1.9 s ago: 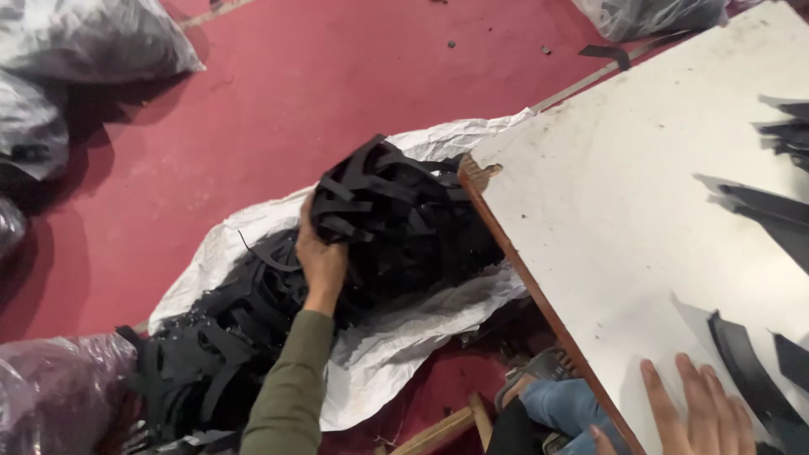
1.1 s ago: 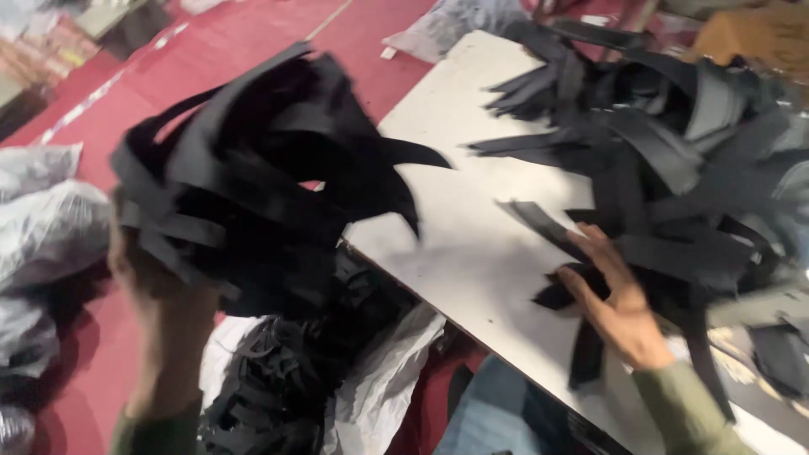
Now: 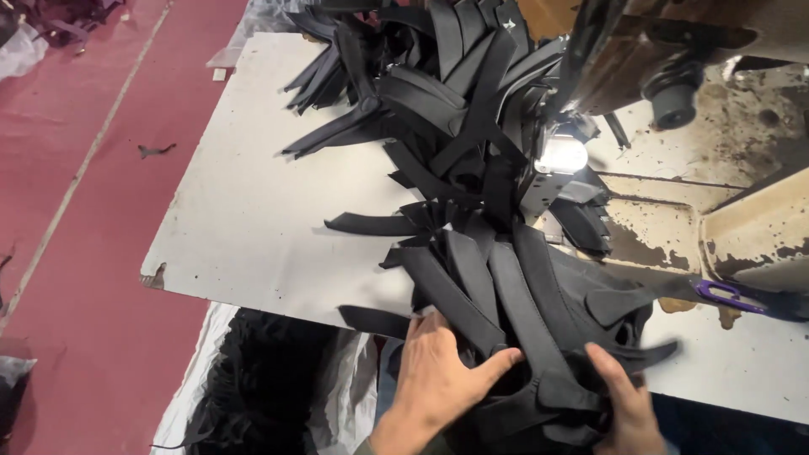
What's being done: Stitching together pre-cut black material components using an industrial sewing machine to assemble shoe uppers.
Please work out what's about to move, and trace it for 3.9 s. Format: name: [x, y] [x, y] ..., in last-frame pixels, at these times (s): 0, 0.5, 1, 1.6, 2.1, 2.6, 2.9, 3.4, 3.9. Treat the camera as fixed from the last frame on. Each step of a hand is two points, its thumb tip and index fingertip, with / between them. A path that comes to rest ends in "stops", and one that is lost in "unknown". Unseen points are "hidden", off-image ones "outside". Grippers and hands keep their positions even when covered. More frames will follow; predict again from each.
bundle of black Y-shaped straps: [525, 331] [543, 334] [543, 346] [625, 313] [616, 291] [616, 283] [638, 306] [583, 312] [618, 286]
loose heap of black straps: [436, 114] [436, 114] [436, 114] [436, 114] [436, 114] [436, 114] [436, 114] [412, 121] [423, 95]
black Y-shaped strap piece: hidden hidden hidden hidden hidden hidden [673, 344] [623, 331] [623, 331]
left hand: [514, 354]/[464, 322] [558, 422]/[495, 374] [584, 413]/[542, 392] [673, 383]/[667, 385] [482, 414]/[482, 368] unknown
right hand: [594, 358]/[588, 334] [611, 406]/[610, 338] [639, 312]/[613, 301] [801, 279]/[778, 234] [615, 364]/[718, 292] [638, 362]/[683, 263] [762, 407]/outside [645, 407]/[662, 297] [611, 403]/[664, 302]

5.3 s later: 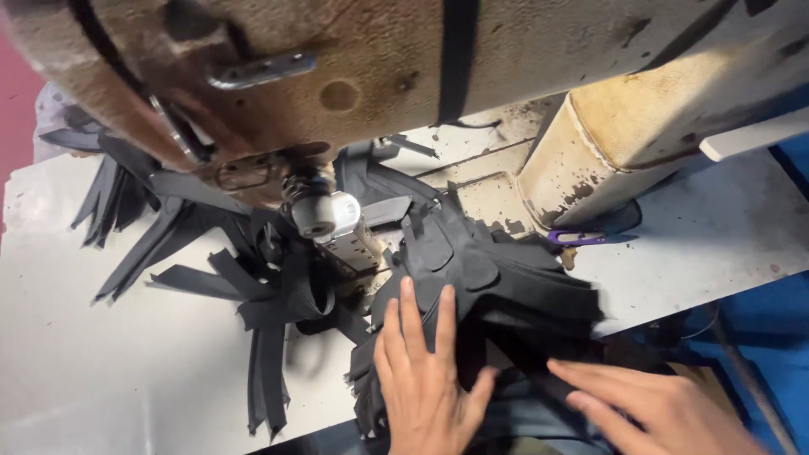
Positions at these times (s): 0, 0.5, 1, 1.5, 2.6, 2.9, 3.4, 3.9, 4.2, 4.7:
bundle of black Y-shaped straps: [468, 303] [430, 292] [425, 296] [417, 302] [367, 307] stops
black Y-shaped strap piece: [474, 272] [474, 272] [474, 272] [438, 264] [371, 336] [361, 333] [340, 296] [325, 264] [324, 249] [323, 242]
left hand: [487, 375]/[441, 286] [439, 337]/[380, 264] [381, 314]/[332, 268] [420, 345]/[401, 280] [320, 273]/[308, 231] [318, 275]/[306, 246] [307, 300]/[308, 271] [293, 261]/[300, 235] [284, 250]/[295, 214] [296, 257]/[306, 236]

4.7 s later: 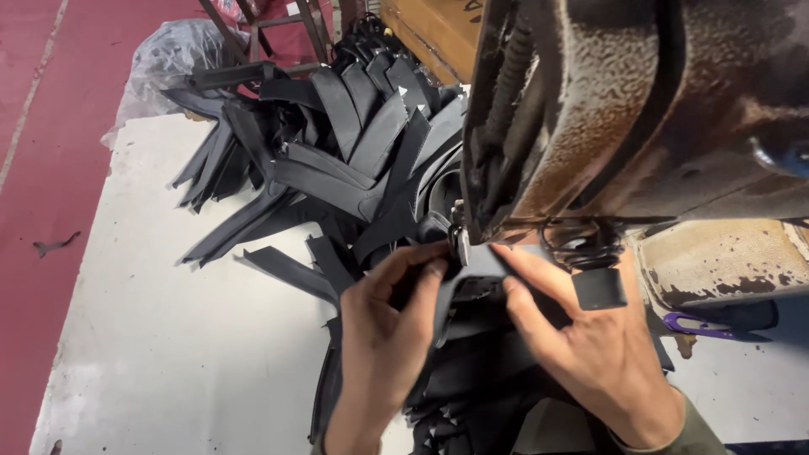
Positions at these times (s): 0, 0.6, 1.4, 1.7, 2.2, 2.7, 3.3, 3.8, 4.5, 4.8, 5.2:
black Y-shaped strap piece: [470, 263] [470, 271] [448, 221] [447, 210] [436, 168] hidden hidden hidden hidden hidden hidden
black Y-shaped strap piece: [569, 329] [569, 329] [569, 329] [569, 329] [586, 345] [483, 368] [477, 307] [471, 274] [482, 257] [476, 265] [470, 275]
left hand: [440, 274]/[450, 251] [435, 263]/[449, 236] [469, 291]/[459, 253] [468, 278]/[457, 252] [505, 356]/[488, 310] [468, 295]/[458, 246] [459, 307]/[450, 270] [447, 268]/[462, 233] [454, 278]/[452, 264] [446, 268]/[443, 231] [440, 271]/[460, 255]
right hand: [514, 289]/[506, 248] [489, 343]/[490, 280] [540, 264]/[532, 243] [599, 316]/[615, 265] [603, 403]/[623, 327] [497, 429]/[507, 356] [505, 376]/[515, 301] [481, 341]/[500, 275] [506, 313]/[509, 260] [478, 345]/[482, 284] [484, 346]/[486, 286]

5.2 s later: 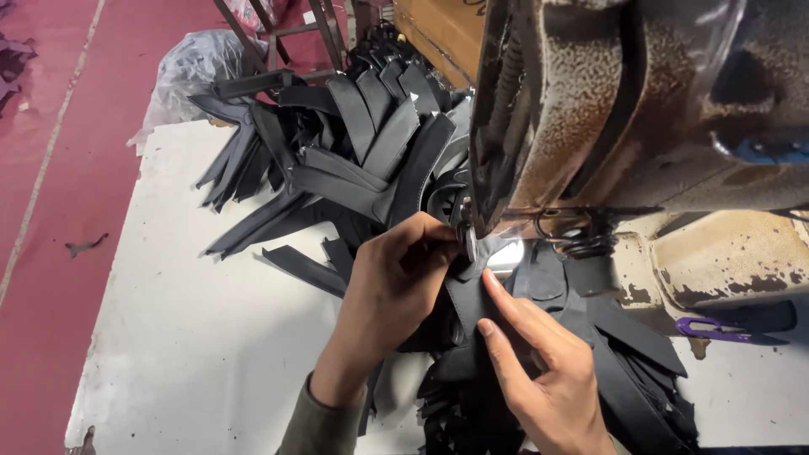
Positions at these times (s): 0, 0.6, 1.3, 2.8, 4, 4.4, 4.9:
loose heap of black straps: [356, 196] [356, 196] [356, 196] [342, 178] [348, 200] stops
black Y-shaped strap piece: [471, 272] [471, 252] [458, 235] [387, 194] hidden hidden hidden
black Y-shaped strap piece: hidden hidden hidden [609, 349] [480, 335] [469, 299] [476, 265]
left hand: [440, 264]/[458, 249] [443, 263]/[459, 251] [474, 280]/[459, 248] [371, 301]/[360, 300] [466, 323]/[456, 284] [449, 298]/[452, 268] [437, 265]/[456, 237]
right hand: [483, 337]/[484, 280] [509, 290]/[497, 238] [536, 327]/[488, 267] [618, 398]/[633, 327] [503, 399]/[506, 324] [488, 364]/[500, 295] [477, 322]/[491, 262]

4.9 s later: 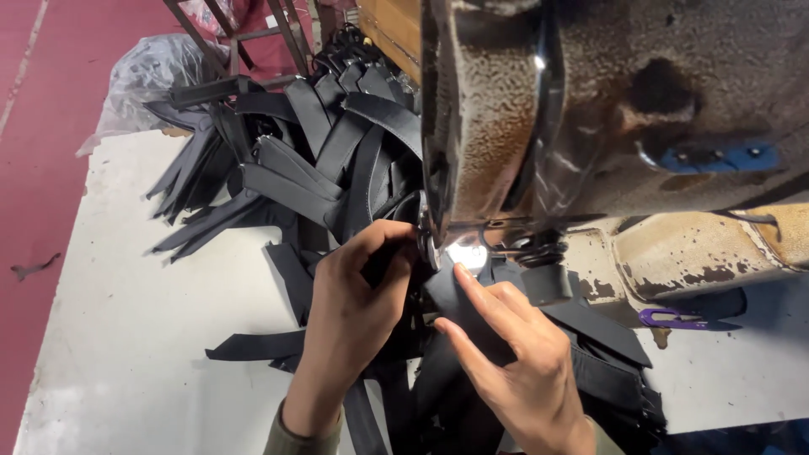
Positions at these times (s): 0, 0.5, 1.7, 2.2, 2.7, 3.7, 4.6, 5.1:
black Y-shaped strap piece: [440, 272] [432, 269] [415, 239] [409, 219] [393, 194] hidden hidden hidden
black Y-shaped strap piece: hidden hidden hidden [503, 328] [516, 375] [447, 334] [443, 280] [437, 268]
left hand: [402, 272]/[420, 243] [413, 292]/[414, 277] [424, 303]/[421, 270] [435, 283]/[422, 262] [486, 374]/[474, 338] [435, 336]/[429, 297] [410, 273]/[427, 241] [407, 278]/[416, 263]
right hand: [445, 330]/[455, 268] [450, 338]/[451, 286] [481, 281]/[477, 252] [515, 364]/[515, 309] [523, 432]/[536, 372] [473, 402]/[478, 334] [447, 334]/[461, 276] [467, 297]/[463, 254]

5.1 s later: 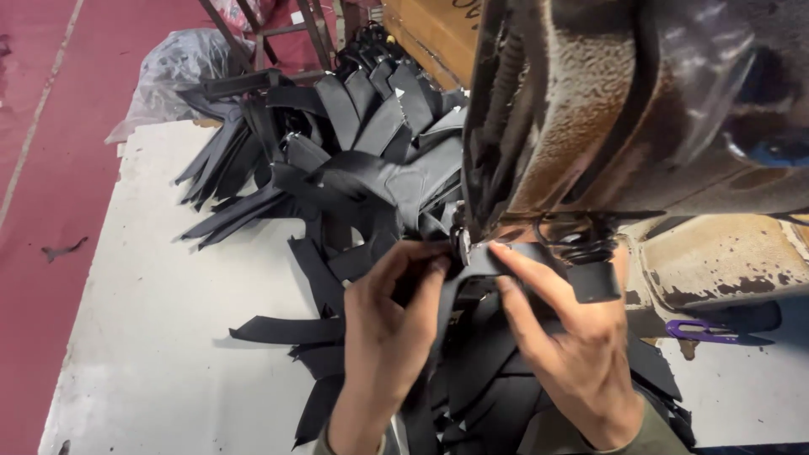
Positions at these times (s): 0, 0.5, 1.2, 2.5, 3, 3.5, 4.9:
black Y-shaped strap piece: [473, 263] [465, 267] [475, 259] [428, 198] hidden hidden hidden
black Y-shaped strap piece: hidden hidden hidden [557, 375] [485, 388] [467, 326] [460, 284]
left hand: [440, 272]/[449, 258] [420, 242]/[409, 224] [439, 262]/[453, 243] [521, 381]/[498, 332] [472, 314]/[466, 261] [454, 327]/[449, 291] [435, 274]/[433, 248]
right hand: [501, 294]/[499, 250] [501, 336]/[491, 285] [506, 308]/[500, 250] [571, 423]/[592, 363] [491, 437]/[500, 375] [493, 393]/[498, 322] [486, 345]/[482, 292]

